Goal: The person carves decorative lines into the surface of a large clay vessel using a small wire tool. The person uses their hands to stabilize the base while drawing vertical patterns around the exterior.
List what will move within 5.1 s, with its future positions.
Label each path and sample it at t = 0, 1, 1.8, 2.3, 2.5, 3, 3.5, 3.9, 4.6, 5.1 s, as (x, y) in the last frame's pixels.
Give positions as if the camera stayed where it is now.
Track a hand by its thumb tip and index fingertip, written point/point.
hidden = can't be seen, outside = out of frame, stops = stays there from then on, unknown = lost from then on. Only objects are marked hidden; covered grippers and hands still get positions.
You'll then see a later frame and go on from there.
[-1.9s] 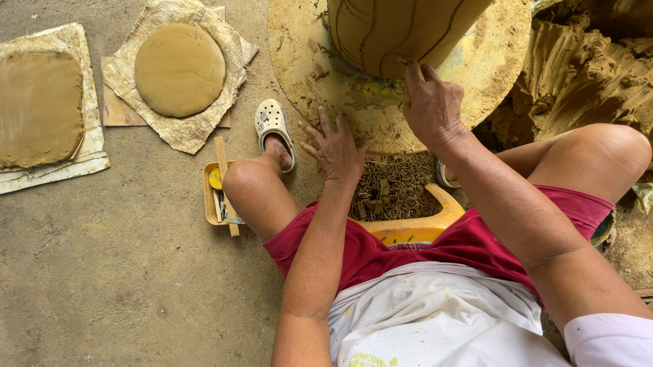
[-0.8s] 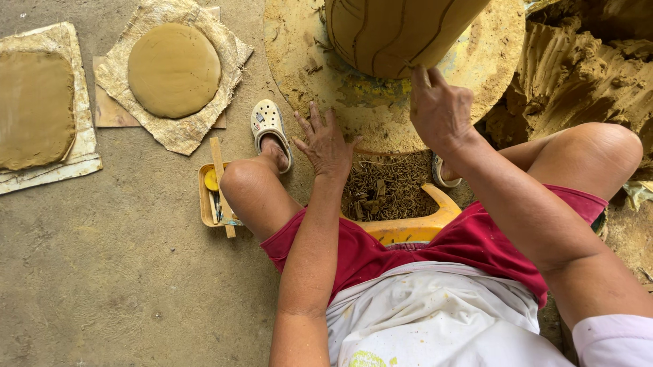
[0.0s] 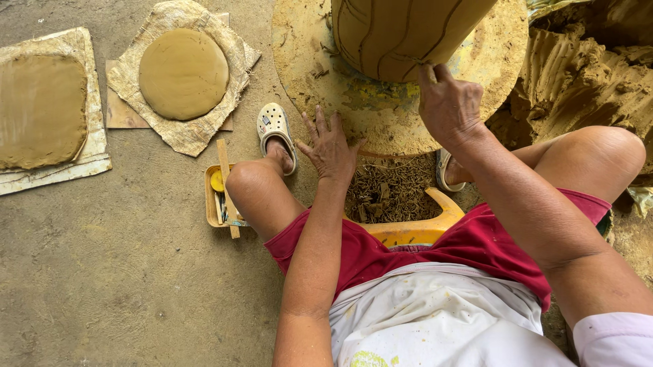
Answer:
small wire carving tool: (420, 63) (430, 36) (419, 24) (440, 27) (454, 25) (460, 29) (427, 16) (447, 20) (471, 16) (400, 134)
left hand: (367, 143)/(334, 113) (367, 144)/(333, 116) (366, 144)/(334, 116) (367, 144)/(334, 114) (367, 144)/(334, 115) (368, 144)/(334, 115) (368, 144)/(336, 117) (369, 144)/(336, 116) (371, 147)/(342, 120) (397, 152)/(383, 126)
right hand: (427, 77)/(426, 63) (432, 51)/(435, 42) (424, 47)/(431, 33) (443, 45)/(447, 28) (461, 47)/(465, 31) (463, 46)/(473, 42) (431, 40)/(438, 22) (452, 38)/(459, 27) (477, 38)/(483, 19) (412, 139)/(415, 136)

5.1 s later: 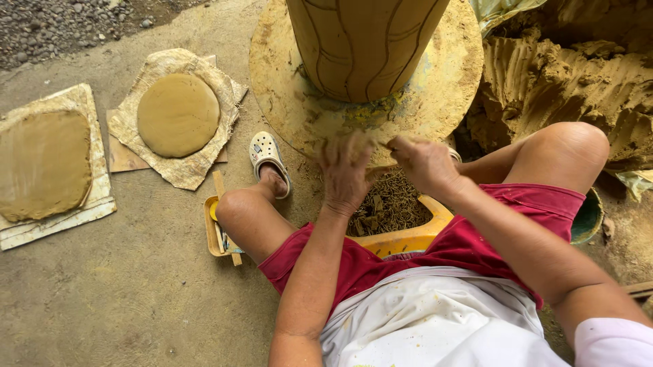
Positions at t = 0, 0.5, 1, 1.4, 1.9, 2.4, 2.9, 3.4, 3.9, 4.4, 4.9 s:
small wire carving tool: (387, 146) (384, 156) (422, 130) (442, 149) (438, 154) (473, 134) (418, 149) (413, 133) (413, 130) (413, 123) (409, 126)
large clay vessel: (364, 46) (372, 46) (370, 46) (369, 44) (371, 41) (366, 67) (362, 71) stops
left hand: (384, 163)/(368, 140) (372, 155)/(371, 150) (355, 146)/(342, 147) (362, 164)/(339, 135) (346, 153)/(326, 147) (362, 163)/(321, 134) (367, 162)/(326, 134) (364, 164)/(329, 136) (348, 158)/(328, 135) (364, 164)/(327, 135) (352, 160)/(327, 135)
right hand: (398, 150)/(401, 147) (391, 159)/(389, 150) (421, 135)/(417, 133) (453, 125)/(455, 110) (445, 131)/(449, 116) (441, 123)/(438, 120) (381, 120)/(378, 113) (385, 108)/(379, 103) stops

